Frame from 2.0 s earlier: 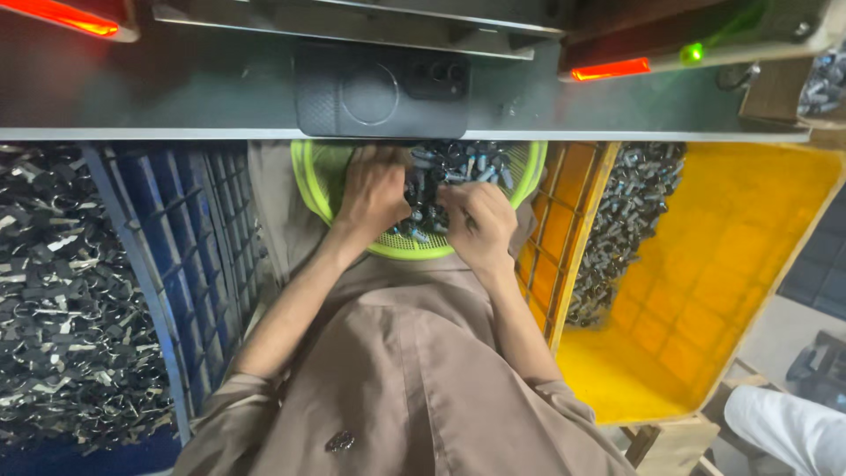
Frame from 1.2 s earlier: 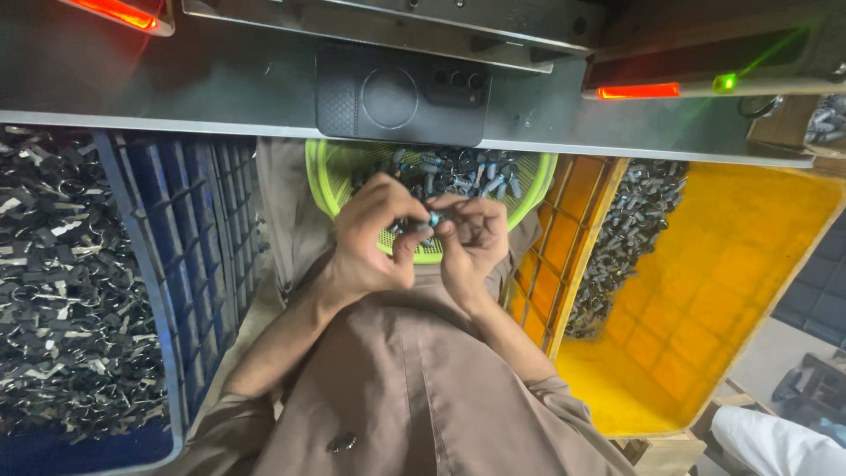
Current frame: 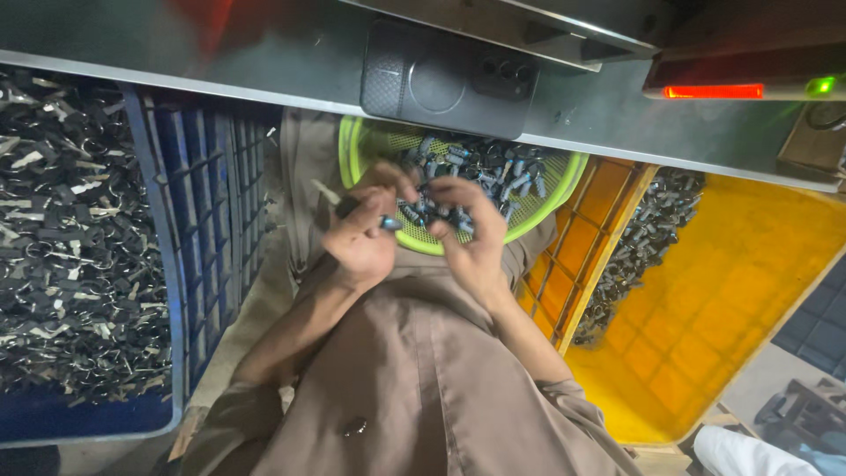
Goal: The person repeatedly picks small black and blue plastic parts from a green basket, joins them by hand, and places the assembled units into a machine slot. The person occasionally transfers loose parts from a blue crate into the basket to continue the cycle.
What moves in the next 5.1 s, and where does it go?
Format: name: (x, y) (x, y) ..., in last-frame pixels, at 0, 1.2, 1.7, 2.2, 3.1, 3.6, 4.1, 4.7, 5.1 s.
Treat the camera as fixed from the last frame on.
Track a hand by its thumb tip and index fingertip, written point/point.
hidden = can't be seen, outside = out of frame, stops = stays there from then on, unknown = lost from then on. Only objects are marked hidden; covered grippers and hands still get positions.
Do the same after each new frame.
small blue-grey cylindrical part: (390, 223) (474, 179) hidden hidden hidden hidden hidden hidden hidden
small bunch of black and silver strips: hidden hidden hidden (458, 187) (404, 236) hidden hidden (405, 199) (361, 228)
left hand: (371, 208)/(382, 213) (158, 203)/(150, 173) (451, 194)/(439, 183) (461, 192)/(469, 176) (431, 227)/(429, 216) (379, 198)/(390, 202) (360, 201)/(381, 207) (430, 201)/(416, 193) (391, 231)/(386, 219)
right hand: (428, 222)/(440, 196) (465, 175)/(503, 165) unknown

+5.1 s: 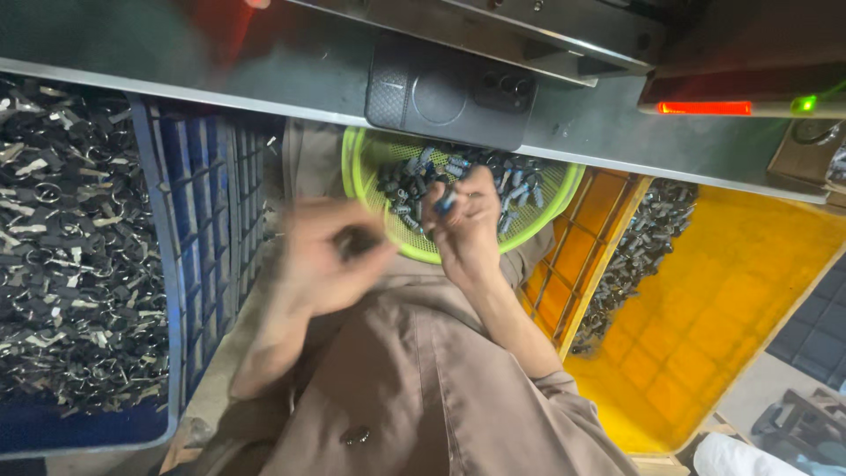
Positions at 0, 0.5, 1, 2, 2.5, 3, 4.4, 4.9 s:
small bunch of black and silver strips: hidden hidden hidden (415, 268) (391, 248) (391, 245) hidden hidden
left hand: (385, 247)/(380, 235) (413, 225)/(411, 212) (461, 166)/(463, 146) (418, 252)/(430, 238) (406, 259)/(419, 254) (409, 255)/(420, 252) (26, 227)/(18, 233) (442, 227)/(438, 211)

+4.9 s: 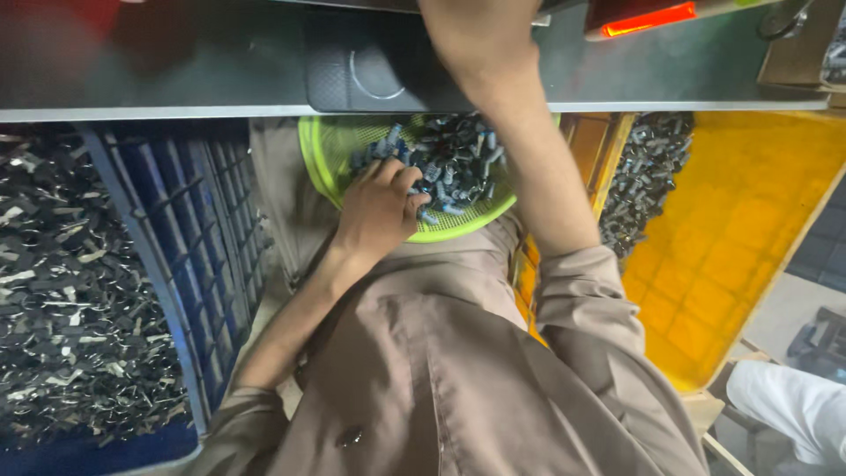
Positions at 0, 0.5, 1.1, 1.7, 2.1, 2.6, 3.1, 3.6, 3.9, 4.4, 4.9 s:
tangled bunch of black strips and parts: hidden hidden (432, 178) (401, 184) (413, 194) (398, 203) (384, 211) (408, 202) (412, 203) (400, 200) (394, 208)
small blue-grey cylindrical part: hidden hidden hidden hidden hidden (429, 199) (465, 183) (463, 183) (456, 194) hidden hidden
small blue-grey cylindrical part: hidden hidden hidden hidden hidden hidden hidden hidden hidden (435, 202) (455, 190)
left hand: (421, 197)/(414, 181) (458, 164)/(456, 137) (406, 166)/(411, 158) (384, 186)/(384, 171) (424, 211)/(408, 165) (415, 207)/(405, 192) (395, 211)/(392, 205) (414, 212)/(419, 185) (426, 209)/(422, 187) (410, 198)/(396, 187) (412, 210)/(400, 212)

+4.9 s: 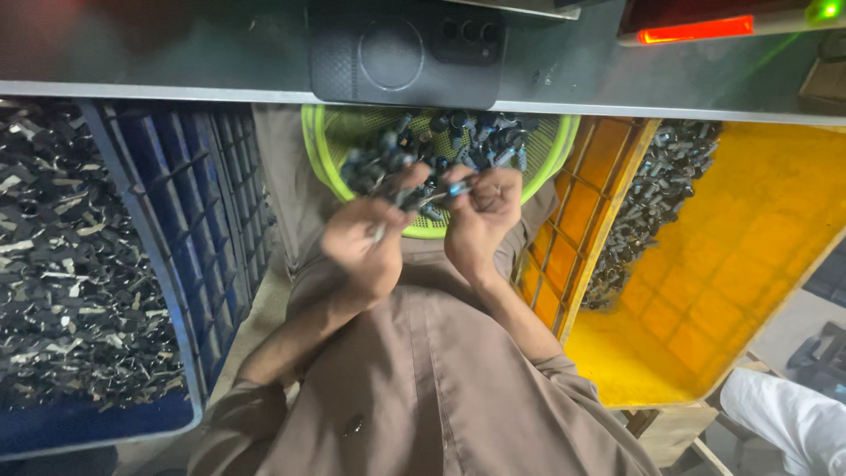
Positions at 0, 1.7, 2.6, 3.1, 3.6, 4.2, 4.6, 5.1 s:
tangled bunch of black strips and parts: (394, 204) (348, 220) (349, 226) (354, 215) (374, 234) (379, 210) (340, 230) (354, 236)
small blue-grey cylindrical part: hidden hidden hidden hidden hidden (426, 186) (450, 159) hidden
left hand: (412, 207)/(399, 208) (349, 241)/(370, 234) (373, 220)/(369, 204) (393, 229)/(383, 223) (399, 249)/(393, 245) (384, 214)/(387, 193) (349, 228)/(348, 193) (369, 250)/(372, 251)
right hand: (459, 183)/(485, 178) outside (430, 165)/(459, 164) unknown

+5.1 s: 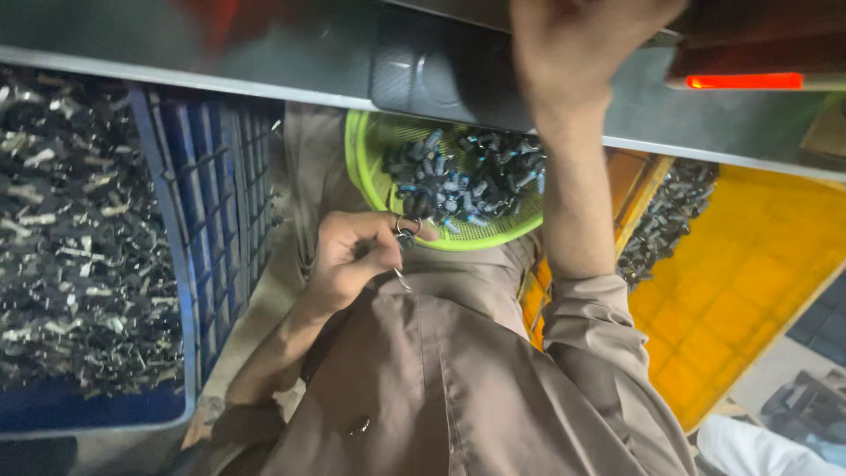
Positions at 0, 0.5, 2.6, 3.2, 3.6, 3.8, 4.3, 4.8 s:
tangled bunch of black strips and parts: (390, 241) (389, 236) (398, 221) (403, 213) (373, 204) (394, 207) (416, 213) (440, 228)
small blue-grey cylindrical part: hidden hidden hidden (446, 205) (476, 198) (461, 228) (452, 240) (445, 266)
left hand: (403, 255)/(405, 257) (416, 241)/(409, 221) (425, 228)/(423, 212) (435, 210)/(428, 203) (402, 219)/(391, 203) (413, 233)/(403, 215) (443, 246)/(440, 222) (415, 263)/(417, 260)
right hand: outside (552, 34)/(554, 20) (524, 116)/(526, 65) (444, 206)/(470, 200) (472, 195)/(489, 184) (460, 237)/(483, 211) (454, 227)/(463, 219) (454, 261)/(467, 259)

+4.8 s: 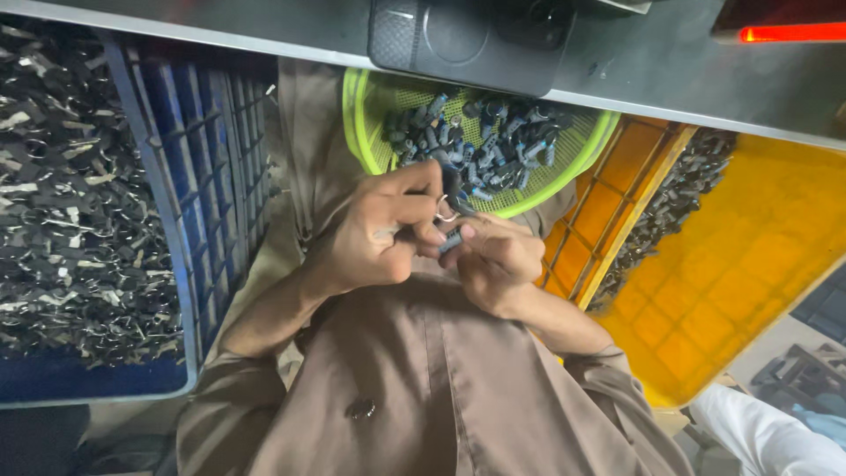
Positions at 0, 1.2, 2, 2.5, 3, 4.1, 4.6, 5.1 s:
tangled bunch of black strips and parts: (444, 201) (388, 184) (384, 213) (361, 203) (357, 192) hidden hidden hidden
small blue-grey cylindrical part: hidden hidden (465, 161) (576, 39) hidden hidden hidden hidden
left hand: (418, 238)/(420, 235) (410, 199)/(396, 169) (407, 206)/(402, 192) (381, 196)/(391, 196) (389, 194)/(387, 190) (311, 283)/(320, 263) (416, 171)/(421, 159) (448, 110)/(446, 105)
right hand: (458, 236)/(473, 235) outside (469, 160)/(484, 149) (558, 28)/(623, 31) outside (445, 167)/(451, 149) unknown

